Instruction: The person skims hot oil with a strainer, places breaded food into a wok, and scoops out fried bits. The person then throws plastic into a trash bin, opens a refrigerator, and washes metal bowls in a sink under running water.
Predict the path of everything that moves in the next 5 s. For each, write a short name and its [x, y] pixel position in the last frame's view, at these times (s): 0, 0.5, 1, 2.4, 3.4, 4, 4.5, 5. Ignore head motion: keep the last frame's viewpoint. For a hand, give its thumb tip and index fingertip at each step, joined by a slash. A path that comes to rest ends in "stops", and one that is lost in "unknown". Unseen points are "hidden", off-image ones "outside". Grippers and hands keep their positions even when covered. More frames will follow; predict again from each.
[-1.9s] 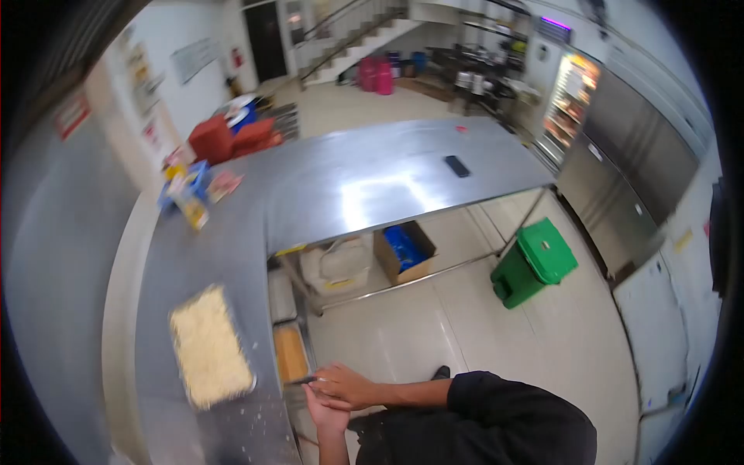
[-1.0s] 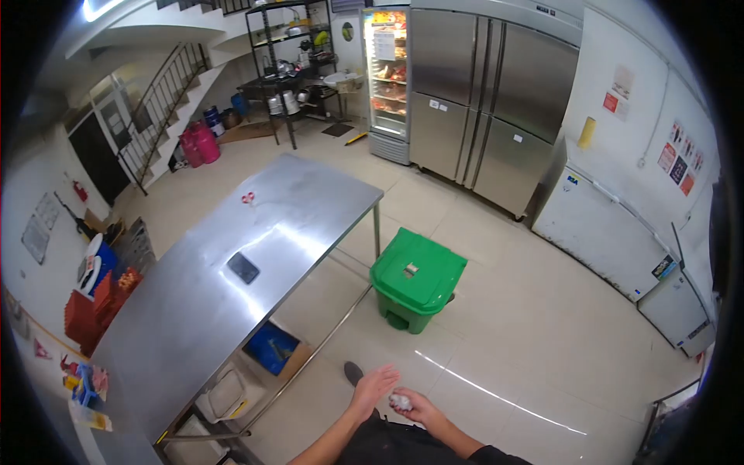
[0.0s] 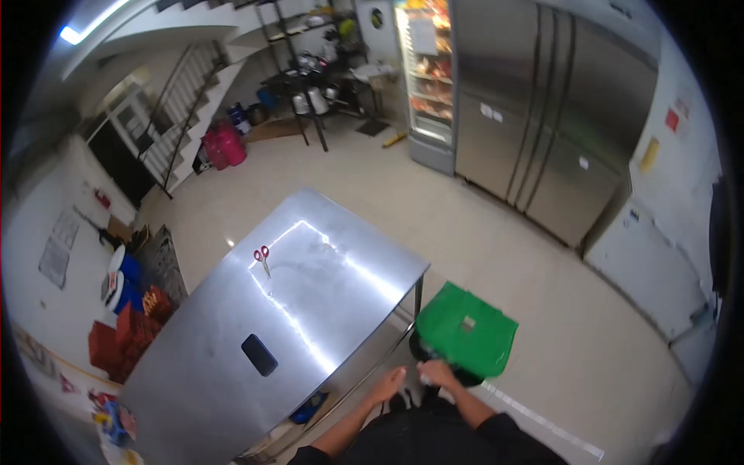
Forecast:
crumpled plastic wrap: [423, 373] [484, 355] hidden hidden hidden hidden hidden hidden
left hand: [404, 372]/[405, 371] [366, 407]/[362, 409] [369, 375]/[368, 379] [557, 373]/[554, 375] [486, 358]/[486, 363] [509, 290]/[515, 293] [368, 161]/[368, 165] [369, 187]/[370, 192]
right hand: [419, 369]/[422, 372] [492, 342]/[488, 353] [494, 349]/[494, 353] [566, 400]/[561, 402] [547, 226]/[544, 229] [494, 198]/[493, 201] [482, 201]/[482, 204] [383, 128]/[383, 130]

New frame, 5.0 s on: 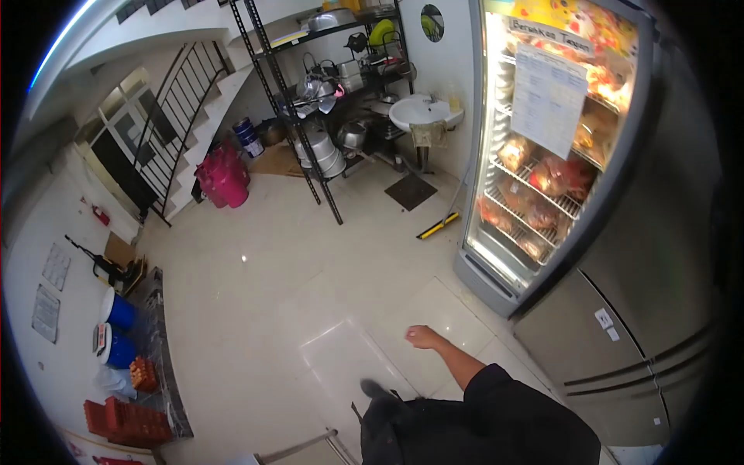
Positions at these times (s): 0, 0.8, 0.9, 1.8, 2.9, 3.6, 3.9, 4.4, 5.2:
glass refrigerator door: [546, 145] [546, 145] [546, 145] [541, 134] [585, 321] [602, 340] [605, 339] [602, 346] [624, 348]
red and clear bag of food: [558, 178] [558, 178] [558, 178] [558, 178] [558, 178] [558, 181] [555, 179] [527, 161] [544, 171]
left hand: [358, 440]/[359, 441] [329, 243]/[329, 245] [338, 261]/[337, 263] [382, 177]/[382, 179] [459, 211]/[458, 214] [542, 190]/[549, 182] [527, 194]/[533, 194] [533, 163]/[536, 161] [516, 157]/[519, 152]
right hand: [407, 338]/[407, 338] [432, 327]/[433, 330] [426, 316]/[431, 313] [463, 131]/[471, 135] [493, 338]/[506, 351] [522, 392]/[535, 395] [523, 387]/[536, 395] [521, 390]/[534, 395] [487, 321]/[489, 324]

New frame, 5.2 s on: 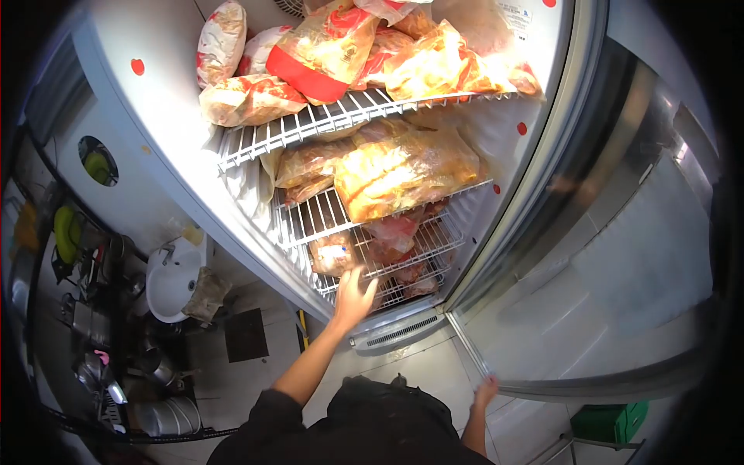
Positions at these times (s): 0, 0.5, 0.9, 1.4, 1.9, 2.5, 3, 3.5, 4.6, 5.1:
glass refrigerator door: [593, 262] [402, 357] stops
left hand: [374, 280]/[370, 269] [308, 417]/[304, 419] [307, 415]/[308, 416] [284, 439]/[284, 439] outside outside [175, 454]/[180, 454] [197, 458]/[201, 459] [161, 390]/[162, 386] [164, 383]/[169, 384]
right hand: [486, 381]/[488, 378] [389, 208]/[394, 178] [412, 258]/[416, 244] [416, 402]/[419, 399] [297, 401]/[302, 398] [175, 406]/[183, 405] [149, 393]/[157, 394] [152, 363]/[159, 371] [257, 372]/[264, 379] [224, 327]/[230, 328]

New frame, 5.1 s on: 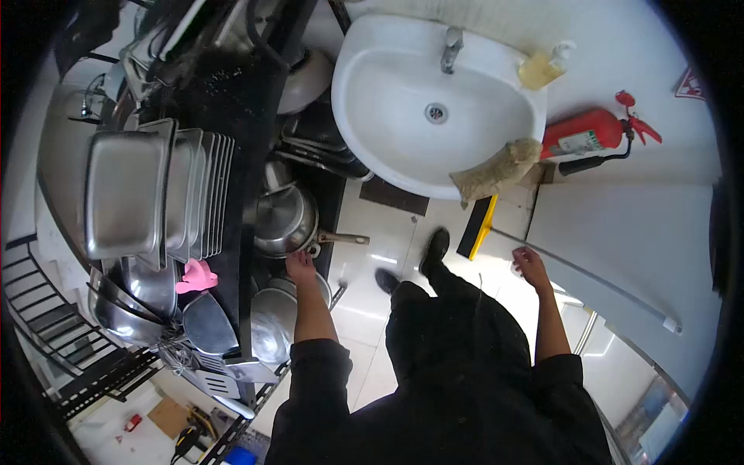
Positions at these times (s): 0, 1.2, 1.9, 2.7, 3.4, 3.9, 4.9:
small steel bowl: [276, 177] [271, 179] [353, 201] [438, 124] [444, 121] stops
left hand: [287, 252]/[291, 248] [267, 186]/[272, 184] [325, 227]/[329, 212] [467, 161]/[461, 145] [422, 28]/[435, 44] [430, 96]/[430, 99] [444, 143]/[458, 116]
right hand: [516, 253]/[515, 253] [502, 275]/[503, 274] [515, 275]/[514, 273] [533, 278]/[530, 280] [527, 254]/[523, 255] [526, 270]/[523, 273] [515, 286]/[510, 288]

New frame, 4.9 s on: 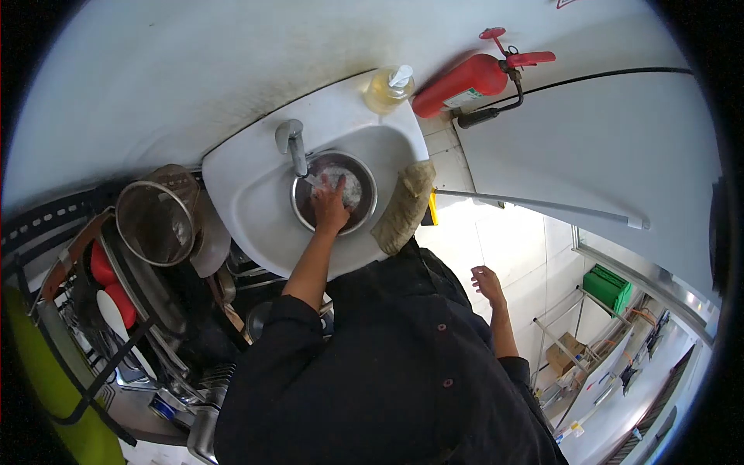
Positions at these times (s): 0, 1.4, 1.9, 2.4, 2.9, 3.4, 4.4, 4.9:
left hand: [349, 208]/[343, 177] [332, 164]/[328, 164] [353, 173]/[345, 174] [295, 179]/[292, 182] [281, 234]/[284, 234] [295, 230]/[282, 227] [282, 191]/[272, 175] [275, 197]/[271, 162]
right hand: [475, 271]/[472, 272] [437, 352]/[431, 351] [446, 349]/[443, 346] [442, 342]/[439, 340] [448, 341]/[445, 339] [458, 341]/[454, 339] [432, 231]/[431, 225] [367, 181]/[373, 174]

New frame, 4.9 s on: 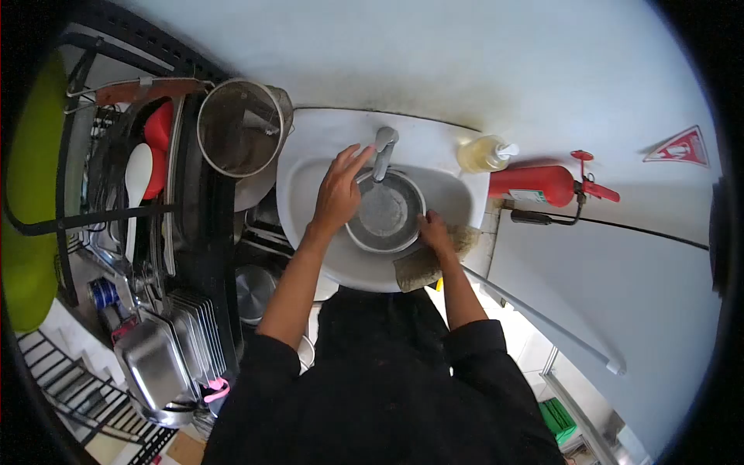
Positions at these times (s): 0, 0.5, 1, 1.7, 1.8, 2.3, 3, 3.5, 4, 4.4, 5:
small steel bowl: [385, 212] [382, 210] [382, 210] [382, 210] [382, 210] [386, 207] [382, 206] [390, 218] [442, 236] [414, 246] [364, 263]
large steel bowl: [255, 293] [255, 293] [255, 293] [261, 293] [259, 291] [257, 279] [321, 371] [331, 336] [333, 307] [342, 309] [342, 310]
left hand: [350, 181]/[368, 151] [345, 317]/[332, 303] [324, 344]/[326, 339] [260, 323]/[266, 320] [256, 319]/[261, 316] [243, 310]/[242, 303] [335, 380]/[317, 372] [368, 360]/[370, 345] [366, 340]/[372, 323] [373, 341]/[382, 325] [372, 342]/[381, 325]
right hand: [418, 218]/[424, 215] [416, 190]/[421, 171] [360, 155]/[361, 144] [420, 195]/[423, 187] [422, 204]/[428, 200] [411, 203]/[418, 194] [415, 203]/[414, 190] [423, 228]/[419, 212] [489, 252]/[481, 227] [471, 265]/[464, 238] [437, 290]/[438, 265]

